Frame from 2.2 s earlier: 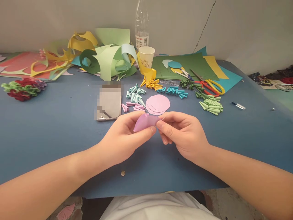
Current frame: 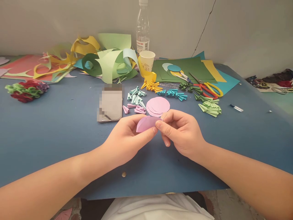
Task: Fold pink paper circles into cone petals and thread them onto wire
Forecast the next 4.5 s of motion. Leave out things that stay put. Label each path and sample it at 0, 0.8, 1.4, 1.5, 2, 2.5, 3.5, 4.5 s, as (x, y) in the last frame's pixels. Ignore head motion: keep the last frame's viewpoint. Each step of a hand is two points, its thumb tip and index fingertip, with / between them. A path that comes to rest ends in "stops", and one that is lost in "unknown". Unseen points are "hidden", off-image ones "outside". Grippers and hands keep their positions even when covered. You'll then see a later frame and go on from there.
pink paper circle: (147, 123) (147, 127) (147, 126) (147, 126) (148, 129) (146, 128) (153, 125) (153, 125)
left hand: (159, 132)/(154, 134) (159, 134)/(158, 139) (156, 132)/(146, 139) (156, 133)/(145, 139) (157, 136)/(150, 142) (152, 137)/(144, 141) (160, 130)/(150, 138) (156, 130)/(149, 137)
right hand: (155, 125)/(163, 129) (153, 129)/(162, 131) (156, 127)/(157, 115) (156, 127)/(159, 116) (153, 139)/(162, 122) (155, 130)/(156, 112) (155, 128)/(163, 121) (156, 126)/(158, 117)

